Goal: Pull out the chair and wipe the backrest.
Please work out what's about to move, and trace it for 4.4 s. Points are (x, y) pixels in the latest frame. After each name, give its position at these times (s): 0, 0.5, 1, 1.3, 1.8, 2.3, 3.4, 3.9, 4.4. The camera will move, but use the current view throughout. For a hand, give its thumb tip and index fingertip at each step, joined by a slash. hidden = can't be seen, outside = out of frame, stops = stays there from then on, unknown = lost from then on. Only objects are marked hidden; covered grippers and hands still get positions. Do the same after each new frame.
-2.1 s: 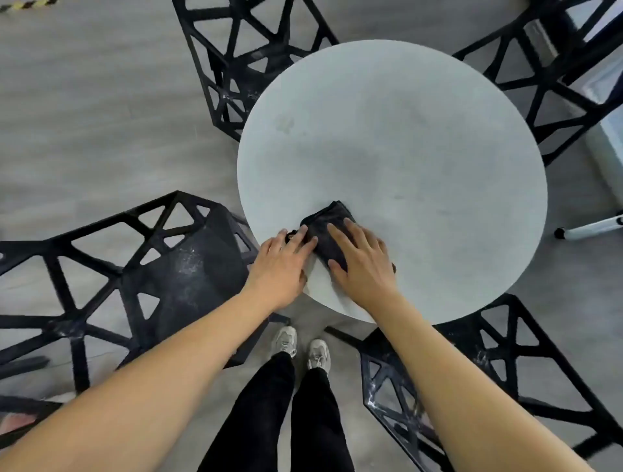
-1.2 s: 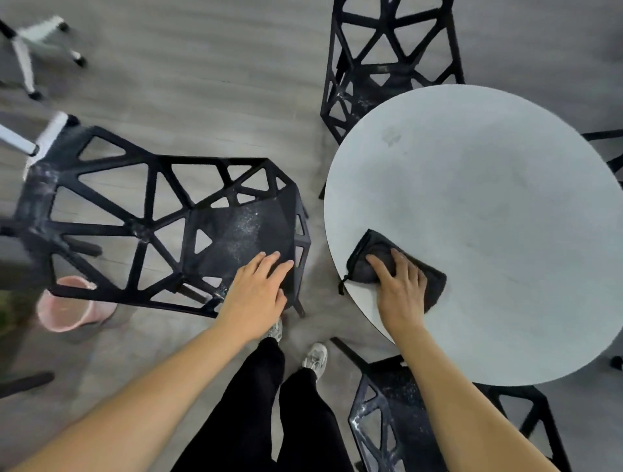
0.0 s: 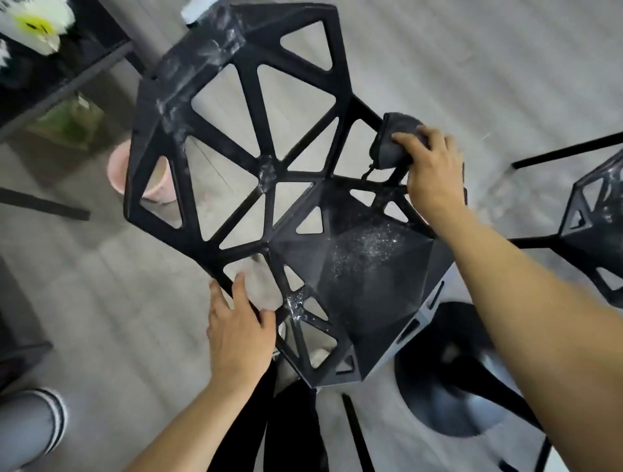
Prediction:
dark grey cloth: (397, 141) (401, 146) (425, 144) (461, 173) (474, 228) (405, 286) (500, 48) (418, 3) (537, 50)
black lattice chair: (316, 234) (314, 236) (320, 221) (340, 216) (350, 216) (318, 224) (326, 188) stops
left hand: (264, 310)/(241, 276) (245, 309)/(230, 296) (238, 267)/(232, 249) (238, 218)/(244, 209) (251, 164)/(264, 157) (230, 128)/(252, 128) outside outside outside
right hand: (421, 164)/(401, 137) (414, 164)/(408, 139) (438, 162)/(433, 146) (466, 194)/(468, 180) (474, 249)/(483, 239) (393, 303)/(410, 302) (496, 70)/(544, 35) (401, 46)/outside (527, 80)/(549, 88)

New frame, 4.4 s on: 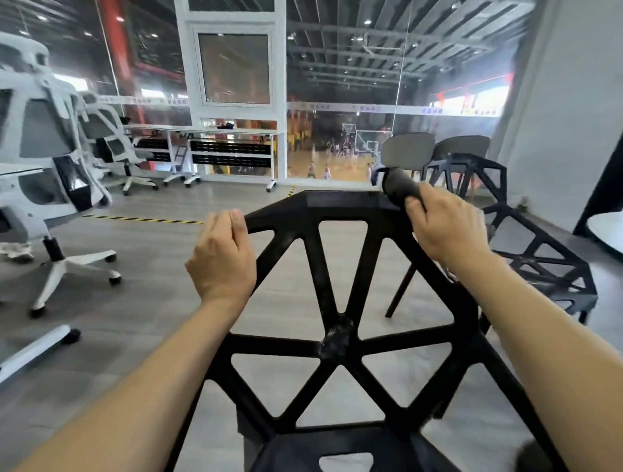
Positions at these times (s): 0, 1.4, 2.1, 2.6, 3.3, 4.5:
dark grey cloth: (401, 188) (305, 220) (288, 199) (406, 195) (259, 198) (239, 309)
black lattice chair: (341, 433) (335, 431) (339, 427) (340, 429) (317, 416) (345, 419)
left hand: (230, 213)/(232, 236) (221, 229)/(235, 237) (225, 227)/(240, 237) (223, 227)/(239, 237) (183, 389)/(192, 350) (182, 382)/(183, 348)
right hand: (416, 197)/(425, 199) (328, 250)/(310, 216) (302, 219)/(296, 191) (412, 194)/(420, 201) (263, 215)/(258, 186) (255, 322)/(239, 294)

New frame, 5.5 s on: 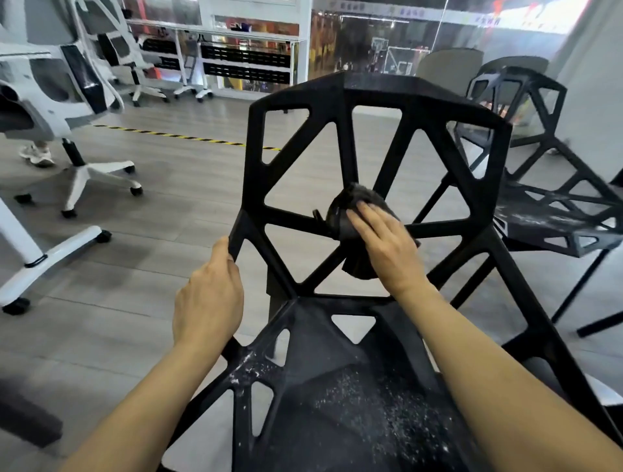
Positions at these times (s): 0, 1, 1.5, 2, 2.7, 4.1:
dark grey cloth: (354, 224) (270, 215) (376, 127) (361, 207) (402, 179) (435, 130)
left hand: (228, 257)/(231, 245) (225, 256)/(228, 241) (228, 256)/(227, 239) (232, 252)/(236, 238) (226, 259)/(220, 238) (344, 223)/(335, 232)
right hand: (374, 227)/(359, 207) (290, 236)/(276, 212) (387, 143)/(396, 112) (363, 229)/(344, 212) (410, 190)/(405, 172) (450, 156)/(441, 122)

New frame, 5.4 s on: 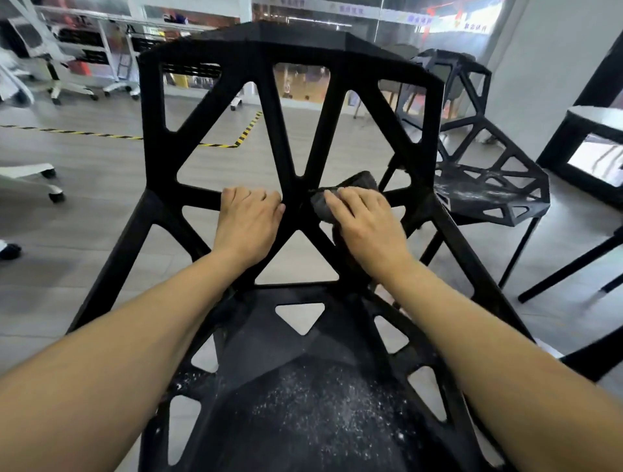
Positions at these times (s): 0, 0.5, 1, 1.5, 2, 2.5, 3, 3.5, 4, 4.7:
dark grey cloth: (336, 198) (327, 199) (324, 190) (332, 185) (184, 171) (190, 168) (171, 181) (215, 286) (207, 289) (189, 298)
black lattice chair: (300, 294) (302, 293) (302, 293) (293, 296) (290, 293) (294, 294) (280, 297) (289, 293) (272, 304) (274, 303)
left hand: (278, 202)/(269, 210) (282, 201)/(271, 207) (283, 201)/(274, 206) (161, 245)/(171, 198) (119, 258)/(125, 261) (118, 252)/(128, 260) (119, 248)/(128, 256) (121, 237)/(124, 256) (60, 339)/(89, 341) (56, 338)/(81, 353)
right hand: (351, 213)/(342, 189) (333, 203)/(337, 193) (333, 200)/(338, 194) (338, 191)/(346, 177) (180, 179)/(198, 156) (192, 170)/(202, 165) (180, 190)/(176, 160) (236, 286)/(223, 267) (206, 300)/(222, 274) (198, 309)/(204, 297)

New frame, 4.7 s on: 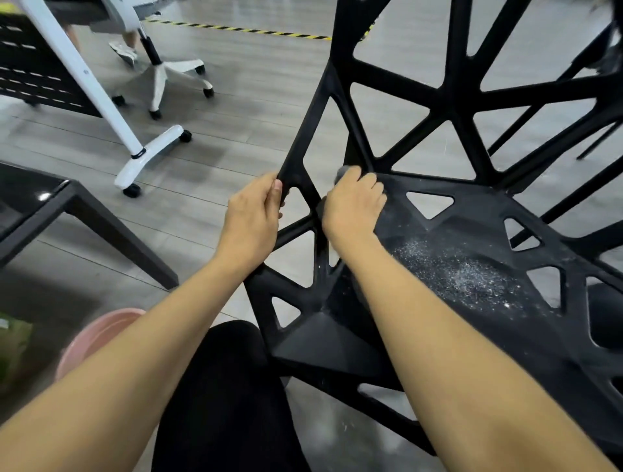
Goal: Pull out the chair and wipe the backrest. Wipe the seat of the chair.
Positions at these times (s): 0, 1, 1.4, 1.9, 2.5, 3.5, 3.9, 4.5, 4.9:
dark grey cloth: (342, 178) (295, 240) (362, 217) (350, 224) (374, 169) (425, 169) (468, 185) (438, 236) (507, 267)
black lattice chair: (431, 185) (419, 190) (426, 189) (428, 184) (438, 182) (435, 172) (436, 180) stops
left hand: (275, 180)/(282, 197) (275, 176)/(283, 185) (274, 175)/(280, 187) (318, 188)/(340, 161) (341, 208)/(333, 203) (334, 209)/(330, 198) (347, 201)/(336, 200) stops
right hand: (349, 187)/(352, 179) (294, 251)/(298, 238) (371, 221)/(376, 213) (343, 242)/(348, 215) (383, 189)/(382, 182) (427, 189)/(431, 181) (466, 192)/(470, 185) (436, 243)/(437, 226) (506, 273)/(512, 253)

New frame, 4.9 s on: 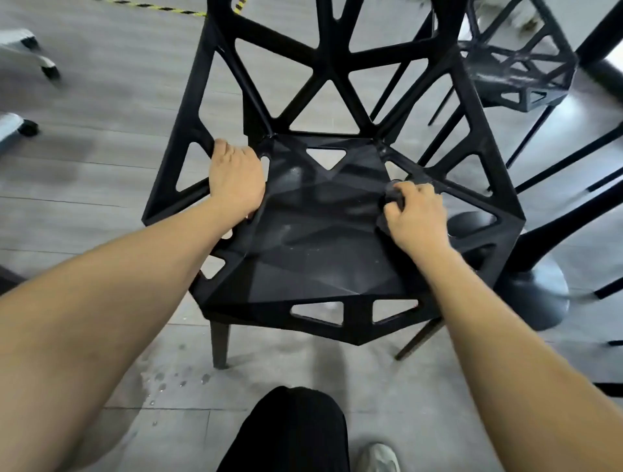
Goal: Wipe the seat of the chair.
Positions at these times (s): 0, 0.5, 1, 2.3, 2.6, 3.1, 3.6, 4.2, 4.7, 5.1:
dark grey cloth: (392, 200) (324, 204) (363, 226) (316, 259) (422, 253) (368, 163) (397, 155) (385, 151) (372, 142) (359, 143)
left hand: (254, 166)/(240, 169) (153, 207)/(169, 188) (147, 208)/(158, 195) (287, 209)/(297, 176) (336, 204)/(339, 185) (346, 191)/(343, 167) (344, 189)/(337, 166) (347, 190)/(341, 166) (346, 191)/(336, 167) (303, 189)/(272, 162)
right hand: (393, 204)/(394, 189) (325, 207)/(324, 196) (367, 229)/(368, 214) (305, 271)/(309, 257) (424, 263)/(427, 244) (371, 183)/(376, 170) (408, 176)/(409, 165) (391, 174)/(392, 168) (365, 152)/(381, 132) (356, 152)/(369, 134)

